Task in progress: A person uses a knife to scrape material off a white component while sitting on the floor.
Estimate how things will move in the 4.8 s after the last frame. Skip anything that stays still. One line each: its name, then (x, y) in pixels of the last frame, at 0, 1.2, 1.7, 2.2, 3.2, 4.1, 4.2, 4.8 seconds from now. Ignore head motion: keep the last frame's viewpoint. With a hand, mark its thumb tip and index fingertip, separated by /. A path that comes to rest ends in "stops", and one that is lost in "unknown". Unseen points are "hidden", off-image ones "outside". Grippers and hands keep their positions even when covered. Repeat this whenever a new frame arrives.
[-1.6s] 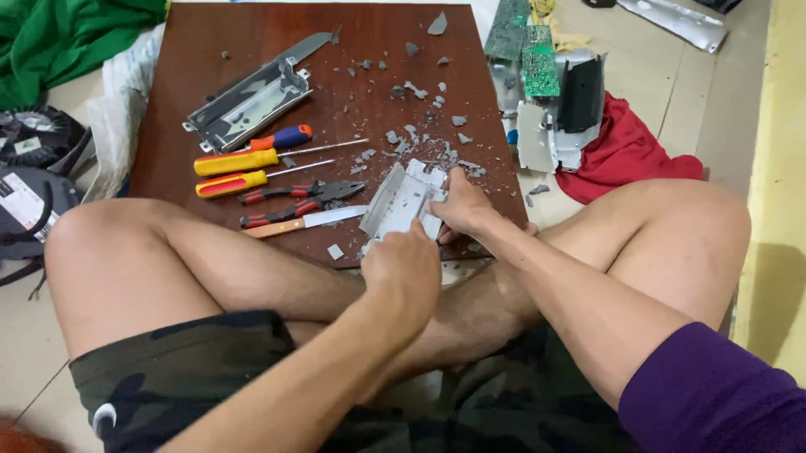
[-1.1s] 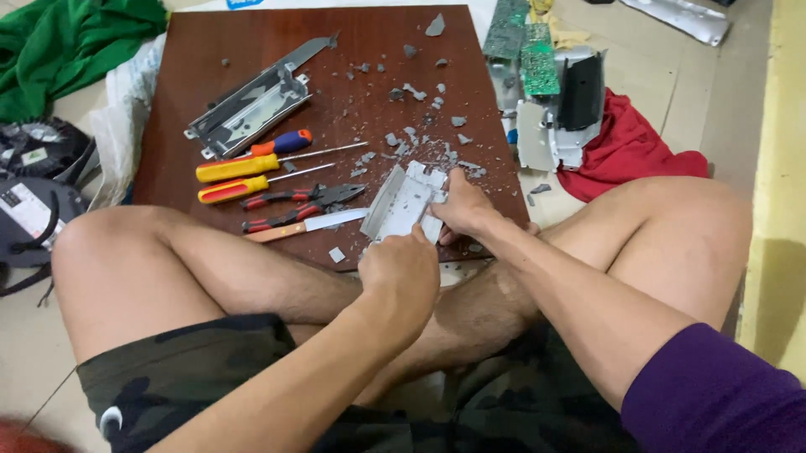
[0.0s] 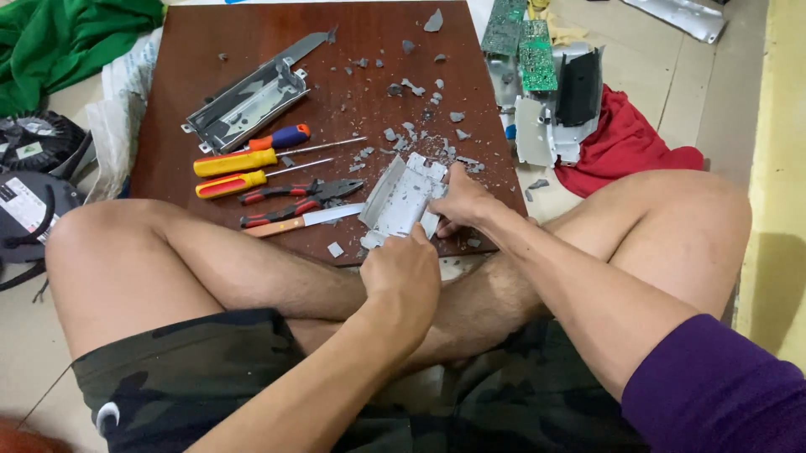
white metal casing piece: (402, 200) (403, 201) (401, 201) (402, 201) (402, 203) (412, 213) (424, 221) (421, 228)
blue-handled screwdriver: (421, 216) (418, 218) (417, 211) (419, 206) (413, 206) (412, 223) (411, 227) (399, 219)
left hand: (413, 259)/(409, 235) (404, 258)/(406, 229) (403, 257)/(409, 222) (404, 255)/(409, 220) (391, 257)/(404, 214) (393, 274)/(399, 237) (387, 269)/(395, 240) (379, 265)/(389, 237)
right hand: (430, 208)/(440, 184) (431, 207)/(440, 185) (434, 210)/(441, 187) (437, 210)/(443, 188) (431, 213)/(438, 189) (433, 208)/(435, 189) (446, 201)/(435, 184) (406, 230)/(444, 187)

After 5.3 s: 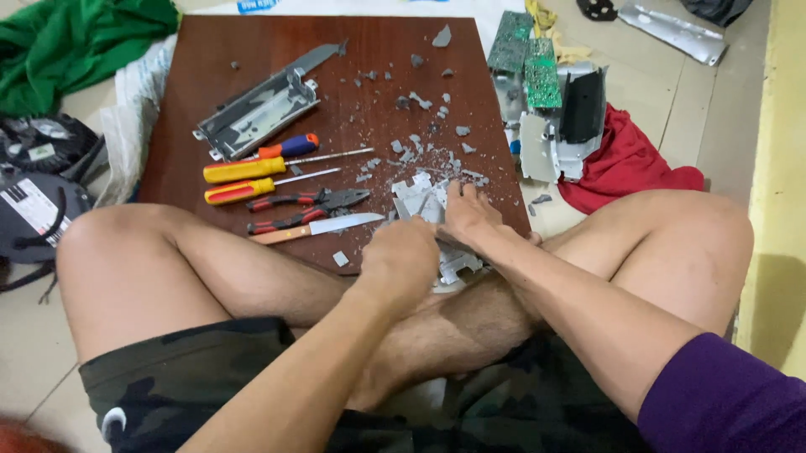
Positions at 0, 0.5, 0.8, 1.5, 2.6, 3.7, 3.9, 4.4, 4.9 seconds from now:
white metal casing piece: (427, 220) (432, 221) (422, 218) (417, 213) (413, 205) (419, 215) (421, 212) stops
blue-handled screwdriver: (419, 214) (428, 220) (431, 221) (429, 216) hidden (428, 224) (431, 220) (427, 215) (433, 227)
left hand: (417, 251)/(420, 233) (425, 263)/(421, 234) (422, 263)/(421, 228) (431, 259)/(413, 223) (428, 233)/(421, 209) (429, 266)/(411, 232) (435, 266)/(415, 230) (417, 251)/(417, 225) (419, 269)/(420, 238)
right hand: (436, 224)/(456, 193) (425, 219)/(457, 189) (429, 222)/(455, 188) (434, 218)/(457, 182) (443, 208)/(452, 191) (455, 209)/(462, 190) (446, 214)/(463, 184) (441, 236)/(462, 239) (433, 233)/(454, 254)

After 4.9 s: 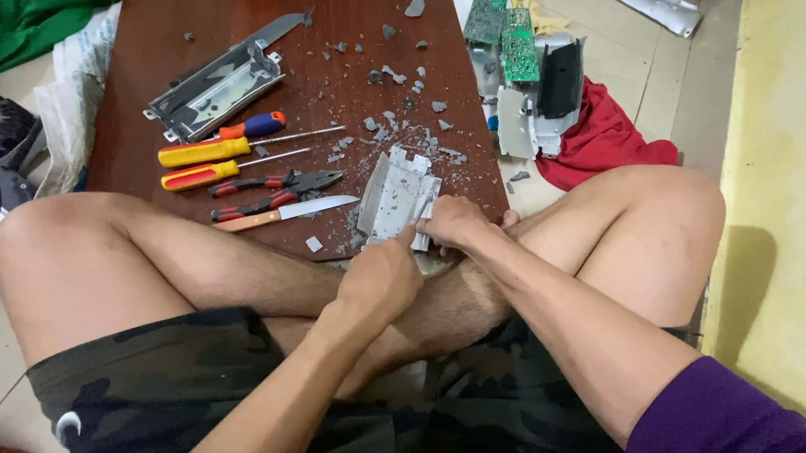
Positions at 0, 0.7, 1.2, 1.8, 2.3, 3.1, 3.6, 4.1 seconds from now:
white metal casing piece: (398, 200) (403, 195) (406, 194) (397, 200) (406, 198) (438, 199) (446, 201) (406, 169)
blue-handled screwdriver: (416, 220) (424, 213) (427, 206) (419, 218) (404, 214) (261, 166) stops
wooden-handled knife: (282, 214) (282, 214) (282, 214) (282, 214) (282, 214) (309, 217) (288, 209) (278, 212)
left hand: (403, 264)/(403, 232) (420, 258)/(416, 228) (411, 251)/(415, 216) (410, 264)/(410, 228) (390, 243)/(392, 226) (311, 229)/(306, 209) (311, 207)/(306, 190) (344, 206)/(327, 208)
right hand: (415, 225)/(438, 246) (429, 222)/(437, 250) (441, 208)/(443, 249) (412, 221)/(439, 233) (422, 220)/(443, 219) (464, 164)/(462, 153) (402, 197)/(383, 202) (431, 187)/(448, 176)

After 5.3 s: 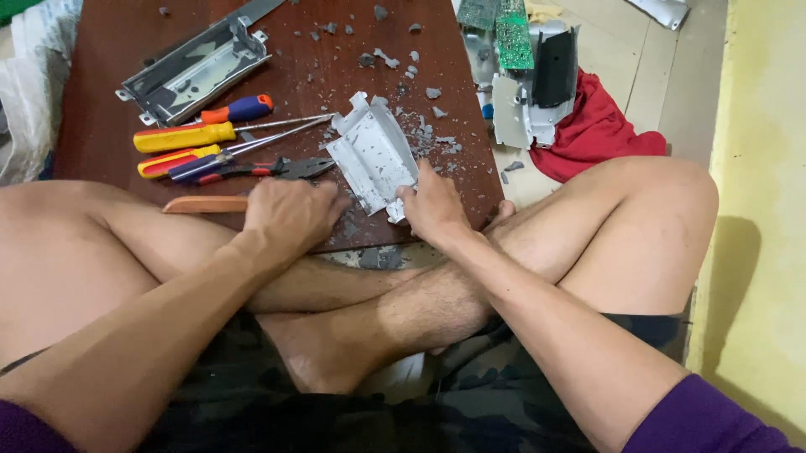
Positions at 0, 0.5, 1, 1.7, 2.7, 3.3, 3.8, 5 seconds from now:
left hand: (340, 201)/(316, 211) (341, 201)/(315, 215) (333, 204)/(310, 211) (334, 200)/(307, 211) (336, 200)/(312, 213) (322, 198)/(321, 206) (329, 195)/(326, 199) (329, 206)/(332, 211)
right hand: (403, 189)/(415, 173) (401, 191)/(410, 180) (400, 188)/(409, 178) (400, 190)/(412, 176) (400, 190)/(416, 170) (400, 190)/(417, 173) (385, 192)/(407, 165) (391, 194)/(407, 168)

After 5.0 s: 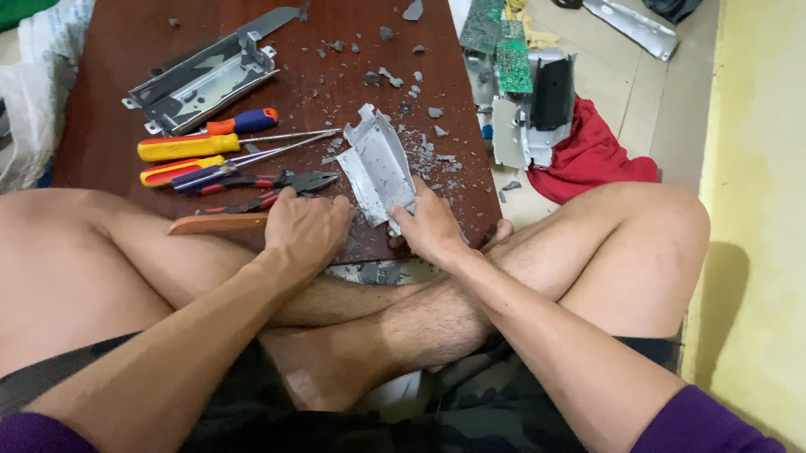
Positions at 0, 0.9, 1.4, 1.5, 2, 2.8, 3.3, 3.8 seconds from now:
left hand: (330, 216)/(331, 221) (329, 217)/(333, 222) (332, 218)/(333, 226) (333, 212)/(332, 219) (336, 214)/(334, 219) (347, 196)/(332, 205) (348, 201)/(331, 214) (343, 208)/(334, 218)

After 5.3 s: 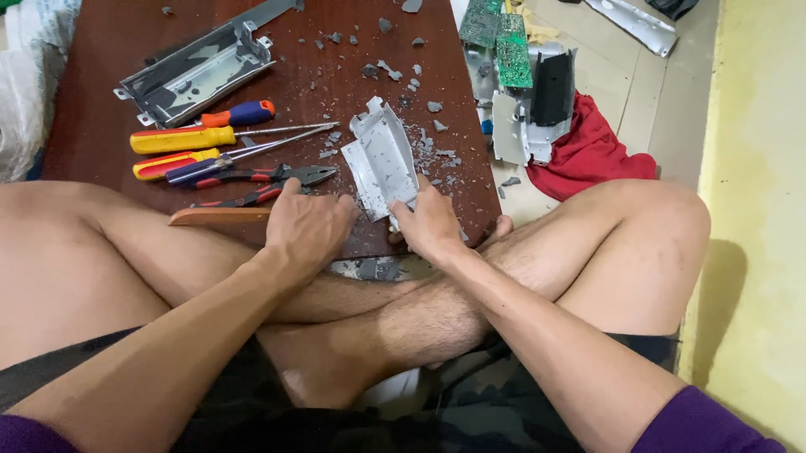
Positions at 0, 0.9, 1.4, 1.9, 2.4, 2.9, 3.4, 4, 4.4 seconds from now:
wooden-handled knife: (264, 215) (265, 214) (267, 212) (269, 218) (277, 215) (273, 200) stops
left hand: (343, 213)/(333, 221) (343, 208)/(332, 221) (355, 203)/(336, 218) (352, 201)/(331, 216) (350, 197)/(333, 210) (349, 204)/(333, 218) (352, 188)/(332, 196) (358, 197)/(337, 207) (347, 200)/(332, 211)
right hand: (392, 205)/(408, 189) (385, 205)/(400, 187) (386, 205)/(402, 187) (384, 203)/(400, 185) (389, 204)/(404, 186) (382, 205)/(403, 183) (383, 204)/(404, 183) (389, 181)/(408, 196) (390, 184)/(405, 199)

